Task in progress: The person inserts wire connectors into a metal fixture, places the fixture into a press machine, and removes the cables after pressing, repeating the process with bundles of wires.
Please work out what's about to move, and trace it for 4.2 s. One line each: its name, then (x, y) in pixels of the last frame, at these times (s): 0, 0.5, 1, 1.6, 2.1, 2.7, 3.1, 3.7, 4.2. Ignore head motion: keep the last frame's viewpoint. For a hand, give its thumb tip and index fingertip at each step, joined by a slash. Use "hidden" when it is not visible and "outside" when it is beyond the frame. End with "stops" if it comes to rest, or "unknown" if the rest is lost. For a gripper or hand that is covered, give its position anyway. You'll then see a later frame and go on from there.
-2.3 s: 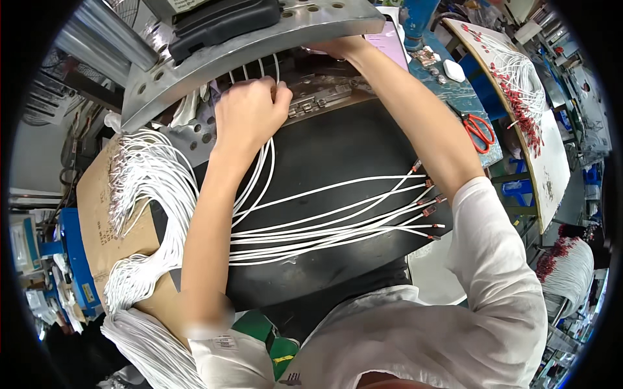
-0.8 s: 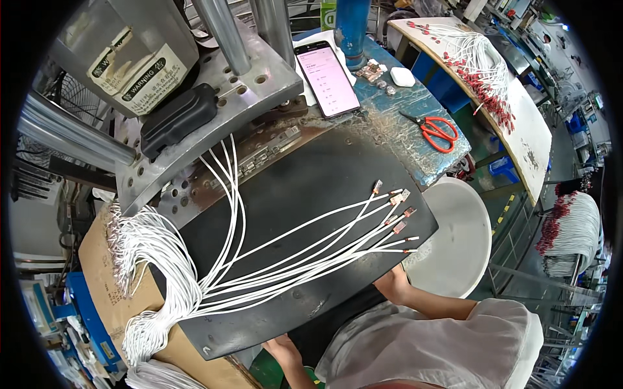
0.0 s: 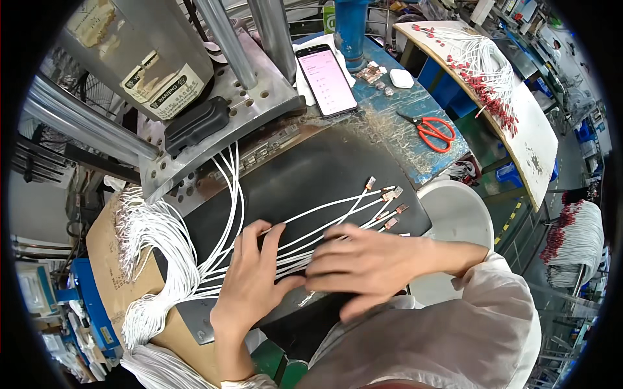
metal fixture bar: (265, 151) (265, 151) (265, 151) (265, 151) (265, 151) (261, 153) (278, 169) (266, 166) (268, 169)
set of four white cables: (294, 261) (290, 237) (277, 227) (289, 278) (290, 273) (293, 272) (294, 271) (298, 267) (298, 266)
left hand: (284, 256)/(280, 244) (260, 260)/(258, 251) (252, 243)/(253, 240) (296, 195)/(306, 191) (274, 198)/(282, 190) (276, 198)/(282, 190) (280, 198)/(282, 193) (292, 195)/(292, 194) (287, 194)/(294, 197)
right hand: (349, 315)/(317, 282) (340, 239)/(328, 218) (335, 232)/(334, 217) (330, 156)/(323, 140) (345, 90)/(342, 86) (286, 155)/(277, 140) (300, 172)/(299, 158) (281, 169)/(283, 177) (283, 172)/(282, 178)

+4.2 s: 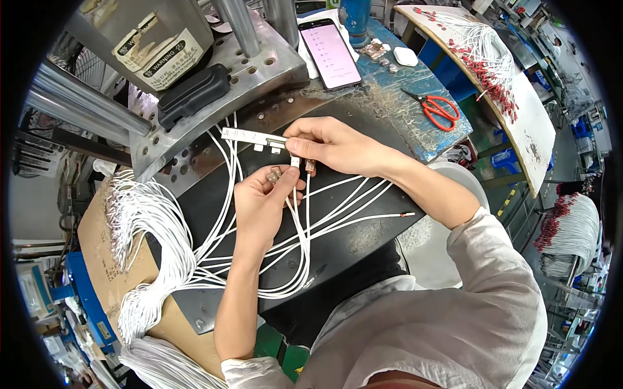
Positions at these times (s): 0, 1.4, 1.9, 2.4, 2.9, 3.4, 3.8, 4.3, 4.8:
metal fixture bar: (273, 141) (287, 153) (297, 159) (301, 153) (301, 153) (301, 153) (288, 160) hidden hidden
metal fixture bar: hidden hidden hidden hidden (248, 107) (265, 122) stops
set of four white cables: (233, 180) (233, 180) (233, 180) (235, 194) (217, 223) hidden hidden hidden hidden
set of four white cables: (305, 245) (312, 248) (318, 241) (317, 239) (317, 239) (317, 239) (305, 232) (217, 145) (237, 191)
clear plastic runner: hidden hidden hidden hidden (252, 106) (363, 187) hidden hidden hidden
left hand: (292, 169)/(298, 172) (287, 179)/(292, 177) (272, 177)/(269, 177) (247, 113)/(233, 114) (216, 235)/(215, 242) (246, 244)/(234, 229) (345, 208)/(323, 192) (242, 111)/(236, 118) (249, 120)/(231, 127)
right hand: (288, 145)/(285, 152) (303, 170)/(293, 155) (299, 158)/(285, 138) (242, 65)/(235, 58) (285, 93)/(286, 85) (344, 170)/(340, 164) (325, 147)/(312, 139) (238, 62)/(234, 56) (236, 61)/(235, 48)

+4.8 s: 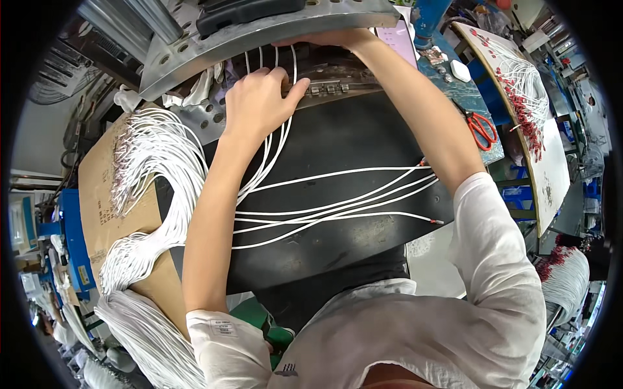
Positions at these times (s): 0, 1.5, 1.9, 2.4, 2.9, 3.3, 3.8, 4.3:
metal fixture bar: (323, 89) (323, 89) (323, 89) (323, 89) (323, 89) (323, 89) (318, 91) (337, 92)
set of four white cables: (336, 206) (336, 206) (336, 206) (332, 219) (340, 177) (354, 232) (331, 228) (336, 223)
left hand: (301, 83)/(279, 86) (292, 298)/(295, 288) (322, 189)/(313, 160) (292, 241)/(290, 228) (294, 195)/(293, 189) (401, 155)/(405, 158) (338, 148)/(343, 143) (350, 148)/(339, 148)
right hand: (299, 24)/(299, 12) (385, 252)/(358, 256) (401, 84)/(408, 60) (374, 208)/(365, 176) (437, 184)/(435, 175) (397, 122)/(377, 104) (336, 102)/(336, 78) (349, 101)/(343, 115)

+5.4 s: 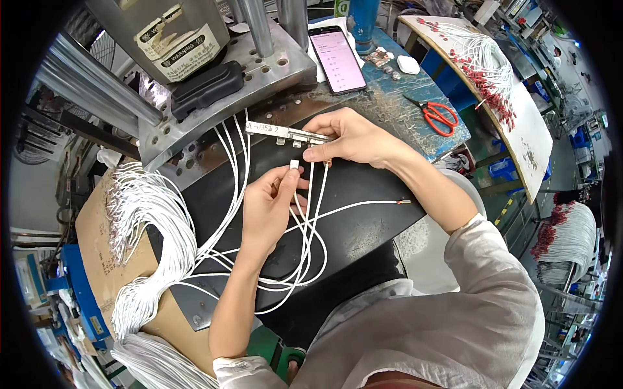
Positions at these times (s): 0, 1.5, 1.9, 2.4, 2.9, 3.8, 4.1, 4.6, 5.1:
metal fixture bar: (292, 134) (298, 159) (312, 160) stops
set of four white cables: (238, 190) (238, 190) (238, 190) (238, 190) (232, 148) (151, 235) hidden hidden hidden
set of four white cables: (310, 238) (321, 243) (324, 240) (324, 240) (324, 240) (324, 240) (324, 240) (324, 240) (317, 232)
clear plastic runner: hidden hidden hidden hidden hidden (276, 119) (345, 160) hidden hidden
left hand: (296, 171)/(303, 174) (297, 183)/(297, 176) outside outside (270, 174)/(266, 157) (143, 227)/(145, 227) (188, 242)/(168, 226) (289, 220)/(286, 205) (342, 221)/(334, 198)
right hand: (306, 157)/(299, 147) (316, 165)/(306, 150) (334, 98)/(334, 92) (338, 74)/(333, 62) (293, 98)/(287, 86) (300, 102)/(300, 91) (327, 135)/(328, 130) (351, 98)/(346, 70) (357, 135)/(346, 120)

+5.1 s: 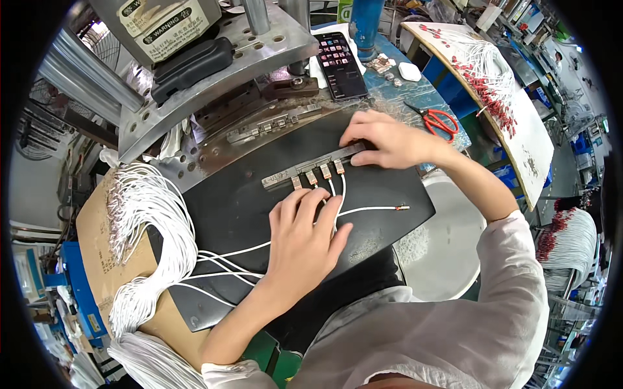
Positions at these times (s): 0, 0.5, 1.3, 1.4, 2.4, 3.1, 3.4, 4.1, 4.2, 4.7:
metal fixture bar: (313, 165) (242, 108) hidden hidden hidden hidden hidden hidden hidden hidden
set of four white cables: (316, 238) (275, 174) (254, 179) (253, 180) (254, 178) (252, 184) stops
large bundle of white cables: (154, 362) (154, 362) (154, 362) (154, 362) (154, 362) (154, 362) (154, 362) (155, 376) (155, 366) (152, 362)
single white cable: (346, 212) (346, 212) (346, 212) (346, 212) (346, 212) (346, 212) (346, 212) (346, 212) (346, 212) (270, 204)
left hand: (342, 228)/(334, 204) (300, 164)/(288, 172) (236, 104)/(214, 98) (233, 102)/(212, 95) (244, 103)/(220, 93) (266, 303)/(264, 294) (269, 286)/(258, 280) (137, 360)/(132, 374) (138, 347)/(146, 361) (141, 351)/(146, 359)
right hand: (357, 142)/(347, 127) (271, 94)/(261, 89) (257, 78)/(257, 63) (297, 74)/(298, 59) (322, 72)/(363, 53) (407, 233)/(388, 225) (400, 219)/(372, 220) (325, 338)/(304, 327) (327, 273)/(307, 260) (340, 147)/(342, 146)

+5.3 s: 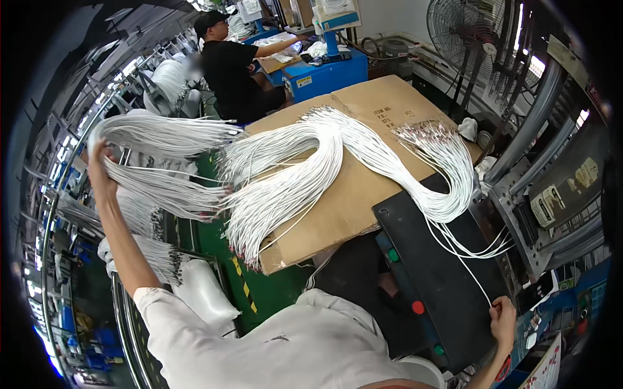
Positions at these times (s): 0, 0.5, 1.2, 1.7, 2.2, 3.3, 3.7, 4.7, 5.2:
large bundle of white cables: (122, 151) (85, 192) hidden (564, 68) (392, 201) (415, 210) (416, 208) (455, 266) (455, 266)
single white cable: (469, 272) (469, 272) (476, 286) (476, 286) (476, 286) (476, 286) (476, 286) (488, 264) (485, 279)
left hand: (102, 139)/(104, 141) (47, 151)/(56, 147) unknown
right hand: (497, 308)/(498, 304) (494, 295)/(499, 281) (459, 246)/(460, 210) (443, 385)/(444, 341) (460, 358)/(454, 345) (481, 331)/(502, 310) (431, 290)/(452, 247) (496, 304)/(501, 292) (487, 311)/(487, 307)

